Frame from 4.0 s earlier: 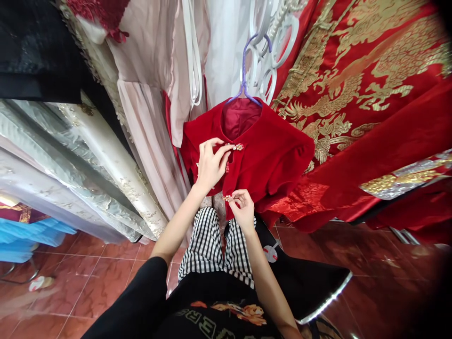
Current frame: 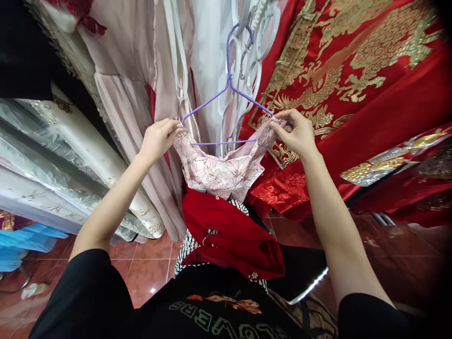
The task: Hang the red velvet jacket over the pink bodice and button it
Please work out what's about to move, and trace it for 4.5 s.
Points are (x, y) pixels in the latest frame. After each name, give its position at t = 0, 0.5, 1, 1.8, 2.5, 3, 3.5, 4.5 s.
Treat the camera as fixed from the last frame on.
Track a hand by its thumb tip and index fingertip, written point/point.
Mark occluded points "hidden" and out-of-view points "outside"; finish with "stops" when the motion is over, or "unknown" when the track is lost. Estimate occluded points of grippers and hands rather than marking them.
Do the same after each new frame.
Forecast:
pink embroidered bodice dress: (222, 173) (219, 168) (223, 189) (232, 174) (233, 175) (224, 177) (213, 170) (216, 171)
left hand: (182, 131)/(181, 127) (167, 113)/(174, 118) (168, 172)/(171, 172) (190, 120)/(188, 126) (191, 122)/(190, 126) (186, 121)/(186, 126) (139, 134)/(147, 135) (146, 127)/(151, 130)
right hand: (271, 124)/(271, 118) (282, 114)/(282, 117) (285, 164)/(288, 166) (317, 137)/(323, 139) (303, 115)/(304, 119) (268, 113)/(266, 116) stops

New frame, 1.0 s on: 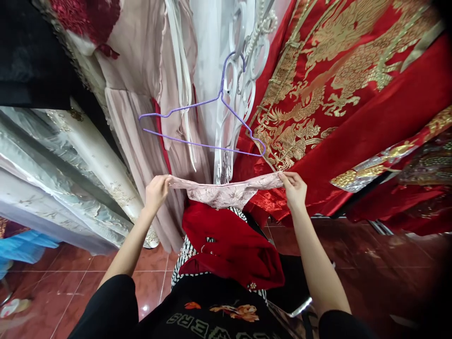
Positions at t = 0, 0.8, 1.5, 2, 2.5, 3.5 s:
pink embroidered bodice dress: (222, 194) (231, 179) (231, 180) (223, 182) (213, 175) (215, 176)
left hand: (170, 176)/(172, 177) (193, 128)/(190, 134) (193, 130)/(191, 134) (189, 129)/(189, 134) (144, 140)/(151, 142) (152, 135)/(155, 137)
right hand: (280, 170)/(283, 172) (307, 146)/(313, 147) (294, 126)/(295, 129) (263, 123)/(261, 127) stops

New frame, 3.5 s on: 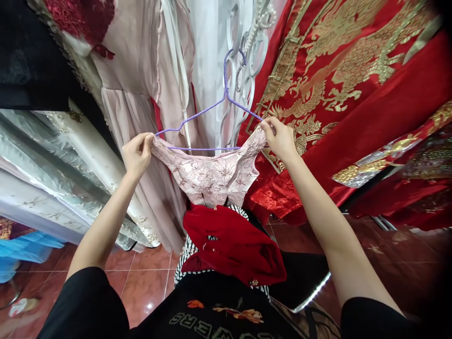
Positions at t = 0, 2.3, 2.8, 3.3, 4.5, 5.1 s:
red velvet jacket: (233, 245) hidden (234, 139) (224, 137) (231, 135) (230, 135)
pink embroidered bodice dress: (215, 175) hidden (219, 185) (221, 179) stops

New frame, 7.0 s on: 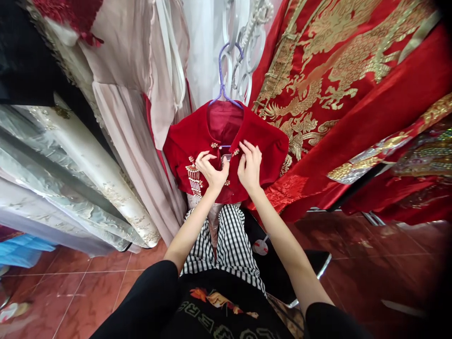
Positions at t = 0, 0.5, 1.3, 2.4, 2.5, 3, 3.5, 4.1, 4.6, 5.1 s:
left hand: (223, 156)/(214, 155) (216, 152)/(214, 150) (215, 152)/(217, 150) (216, 154)/(217, 145) (216, 154)/(217, 145) (218, 149)/(217, 145) stops
right hand: (244, 155)/(240, 143) (225, 152)/(232, 142) (221, 148)/(222, 144) (223, 145)/(224, 142) (223, 146)/(223, 142) (221, 146)/(222, 143) stops

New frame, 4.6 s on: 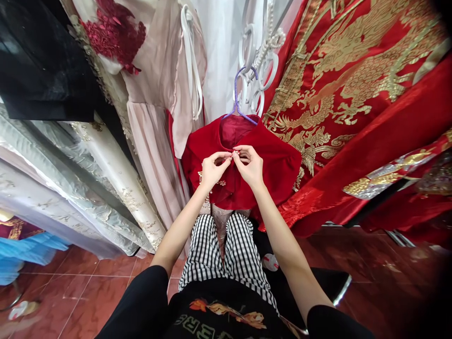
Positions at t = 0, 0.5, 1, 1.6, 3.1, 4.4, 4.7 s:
left hand: (232, 158)/(232, 156) (230, 157)/(233, 156) (229, 156)/(231, 152) (226, 176)/(231, 173) (203, 172)/(204, 170) (221, 193)/(217, 190) (222, 199)/(216, 188)
right hand: (234, 153)/(234, 150) (235, 155)/(233, 152) (236, 155)/(234, 149) (256, 180)/(253, 183) (214, 172)/(212, 167) (226, 193)/(228, 189) (230, 198)/(233, 198)

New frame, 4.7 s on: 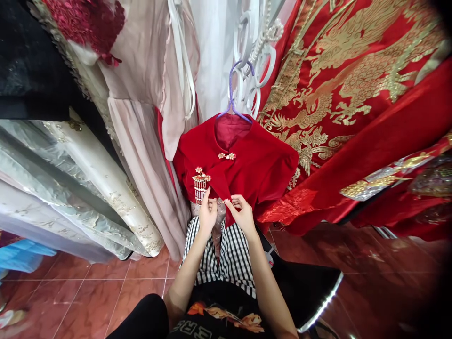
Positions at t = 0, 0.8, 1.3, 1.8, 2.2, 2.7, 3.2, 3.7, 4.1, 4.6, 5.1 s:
left hand: (217, 201)/(210, 189) (207, 195)/(193, 187) (205, 196)/(202, 195) (206, 195)/(204, 195) (204, 195)/(203, 195) (206, 198)/(204, 194) (207, 198)/(207, 195) (209, 197)/(203, 193) (157, 195)/(158, 197) (205, 195)/(206, 194) (211, 199)/(210, 197)
right hand: (225, 201)/(228, 199) (228, 202)/(230, 199) (223, 203)/(224, 200) (225, 202)/(226, 200) (215, 201)/(217, 191) (211, 198)/(207, 191) (210, 196)/(206, 193) (212, 196)/(210, 191) (256, 188)/(257, 188) (222, 198)/(222, 193) (215, 197)/(217, 191)

